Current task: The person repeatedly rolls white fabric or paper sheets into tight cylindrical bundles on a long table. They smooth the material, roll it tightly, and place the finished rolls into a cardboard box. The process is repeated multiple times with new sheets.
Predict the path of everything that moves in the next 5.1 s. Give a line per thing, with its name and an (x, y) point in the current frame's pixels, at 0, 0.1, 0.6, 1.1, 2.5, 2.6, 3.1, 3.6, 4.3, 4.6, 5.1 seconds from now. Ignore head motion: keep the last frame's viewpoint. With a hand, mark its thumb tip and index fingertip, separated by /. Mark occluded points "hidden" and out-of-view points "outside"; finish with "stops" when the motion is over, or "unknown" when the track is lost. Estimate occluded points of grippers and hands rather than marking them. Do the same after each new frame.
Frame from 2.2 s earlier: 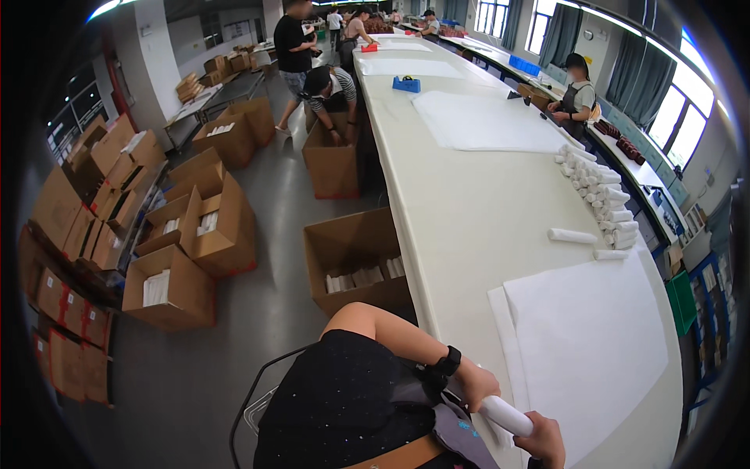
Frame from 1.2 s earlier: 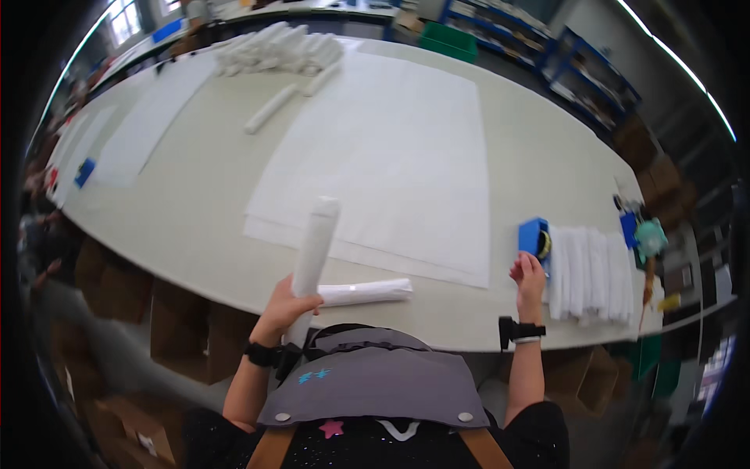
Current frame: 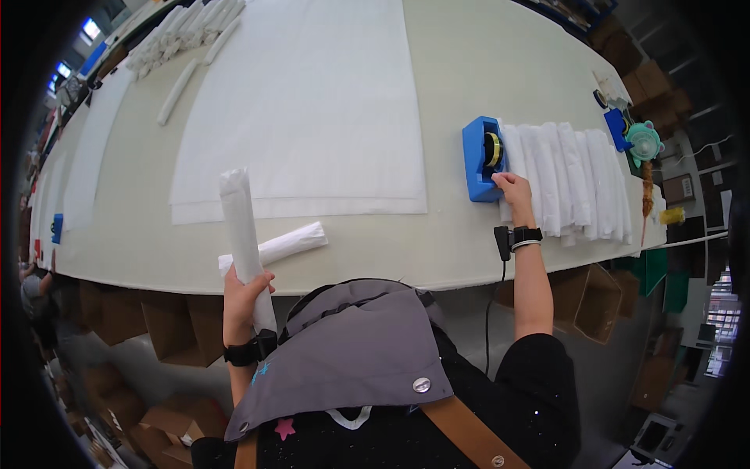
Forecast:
white wrapped roll: (246, 252) (247, 253) (252, 246) (251, 236) (201, 236) (201, 235) (204, 239) (210, 242) (246, 211) (217, 205) (323, 152)
left hand: (268, 273)/(261, 262) (268, 273)/(261, 262) (273, 269)/(265, 256) (271, 263)/(263, 249) (220, 258)/(215, 245) (220, 258)/(215, 245) (221, 263)/(223, 245) (222, 270)/(235, 254) (210, 262)/(209, 235) (144, 204)/(169, 195) (173, 190)/(200, 177)
right hand: (495, 174)/(495, 176) (499, 173)/(498, 175) (498, 189)/(508, 187) (501, 204)/(515, 201) (205, 247)/(212, 227) (206, 247)/(214, 225) (207, 245)/(223, 224) (199, 228)/(212, 196) (311, 135)/(310, 130) (304, 194)/(305, 163) (371, 226)/(375, 198)

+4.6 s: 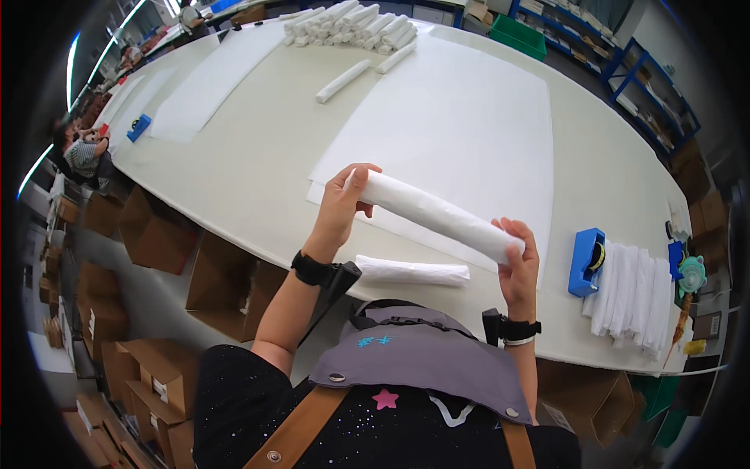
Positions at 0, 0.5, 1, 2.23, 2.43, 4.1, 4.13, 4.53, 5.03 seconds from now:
white wrapped roll: (437, 216) (517, 217) (658, 309) hidden hidden hidden hidden hidden hidden
thin white wrapping sheet: (451, 138) (451, 138) (451, 138) (451, 138) (451, 138) (444, 148) stops
left hand: (364, 169)/(380, 176) (369, 172)/(391, 176) (343, 241)/(334, 238) (382, 280)/(382, 258) (381, 286)/(384, 266) (397, 202)/(398, 189) (401, 205)/(403, 190) (426, 227)/(439, 215) (425, 222)/(432, 213)
right hand: (513, 245)/(513, 221) (531, 287)/(532, 267) (639, 342)/(651, 339) (446, 292)/(442, 267) (446, 298)/(442, 276) (457, 196)/(464, 197) (457, 194)/(464, 196) (457, 197)/(465, 201) (457, 197)/(464, 202)

